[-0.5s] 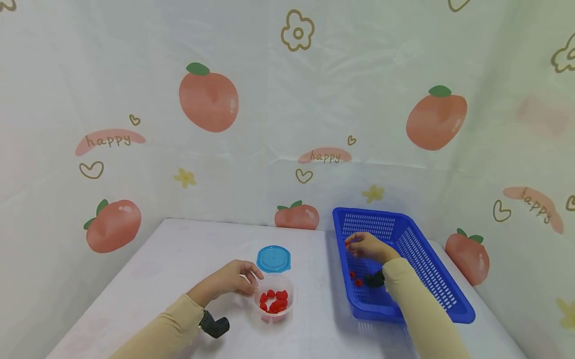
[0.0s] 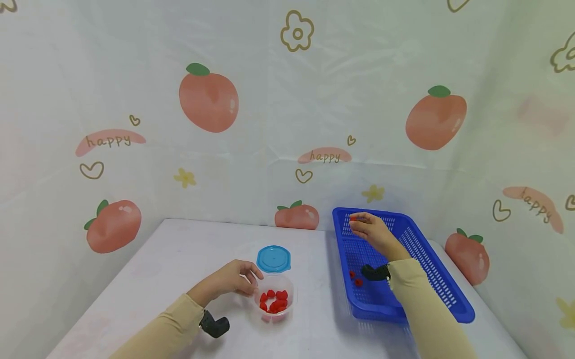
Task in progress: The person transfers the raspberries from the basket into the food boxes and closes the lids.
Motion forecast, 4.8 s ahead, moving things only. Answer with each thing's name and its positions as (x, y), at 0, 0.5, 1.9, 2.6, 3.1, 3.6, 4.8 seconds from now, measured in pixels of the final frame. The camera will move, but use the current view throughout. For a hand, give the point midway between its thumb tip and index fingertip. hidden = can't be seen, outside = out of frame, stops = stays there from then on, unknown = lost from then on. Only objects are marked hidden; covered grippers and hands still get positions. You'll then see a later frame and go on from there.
red raspberry: (352, 218) (342, 209) (292, 266) (287, 279) (286, 282) hidden hidden
right hand: (348, 222) (338, 212) (285, 269) (281, 281) (280, 285) (280, 284) (285, 274)

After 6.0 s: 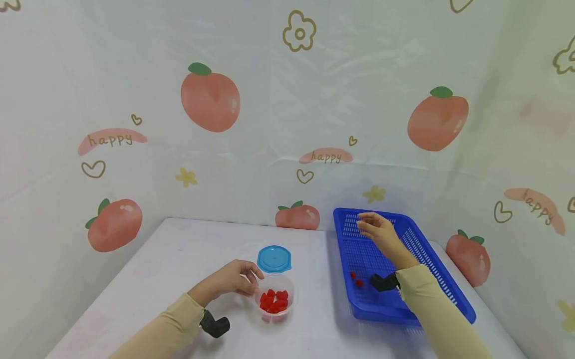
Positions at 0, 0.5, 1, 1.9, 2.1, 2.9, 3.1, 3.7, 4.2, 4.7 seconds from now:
red raspberry: (353, 275) (353, 275) (353, 275) (353, 275) (353, 275) (353, 253) (356, 237) (363, 208) (333, 227) (309, 257)
right hand: (356, 221) (351, 246) (351, 266) (351, 279) (351, 280) (352, 257) (355, 242) (361, 210) (331, 230) (304, 260)

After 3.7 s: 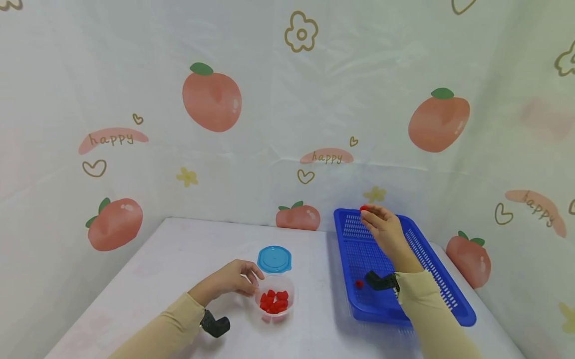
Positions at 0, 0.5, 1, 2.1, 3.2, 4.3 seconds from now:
red raspberry: (364, 208) (334, 227) (310, 257) (290, 293) hidden hidden
right hand: (362, 211) (332, 230) (305, 261) (288, 295) (300, 271) (360, 232)

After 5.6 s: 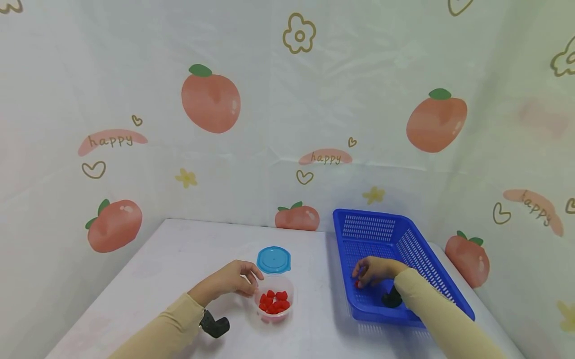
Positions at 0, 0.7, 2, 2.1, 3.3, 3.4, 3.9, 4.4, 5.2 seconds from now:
red raspberry: (358, 284) (358, 283) (352, 229) (351, 227) (299, 269) (295, 274) (291, 289) (290, 290) hidden
right hand: (356, 287) (358, 290) (348, 233) (348, 231) (293, 275) (290, 279) (285, 294) stops

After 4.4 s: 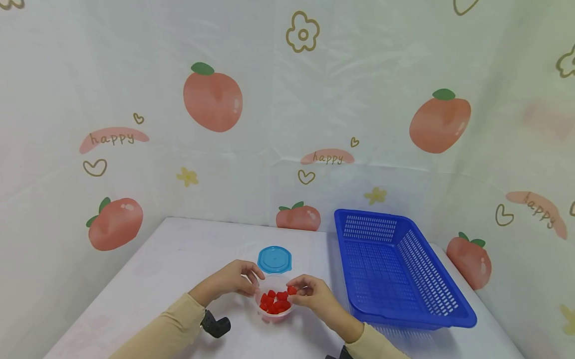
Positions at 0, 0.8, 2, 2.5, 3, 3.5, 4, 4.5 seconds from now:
left hand: (258, 288) (258, 288) (258, 288) (257, 282) (258, 258) (258, 242) (255, 252) (259, 256)
right hand: (285, 296) (286, 296) (286, 294) (293, 284) (298, 245) (286, 235) (287, 250) (287, 256)

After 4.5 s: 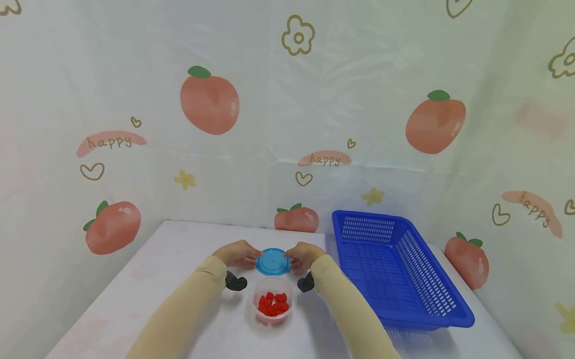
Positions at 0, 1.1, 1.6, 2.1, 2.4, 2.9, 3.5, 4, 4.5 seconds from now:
round blue lid: (273, 261) (273, 261) (273, 260) (274, 247) (274, 238) (276, 237) (277, 245) (278, 253) (278, 266)
left hand: (257, 258) (252, 255) (256, 260) (256, 247) (257, 236) (256, 239) (257, 245) (257, 248) (258, 260)
right hand: (285, 257) (286, 256) (284, 260) (284, 247) (285, 239) (291, 234) (292, 242) (293, 251) (293, 264)

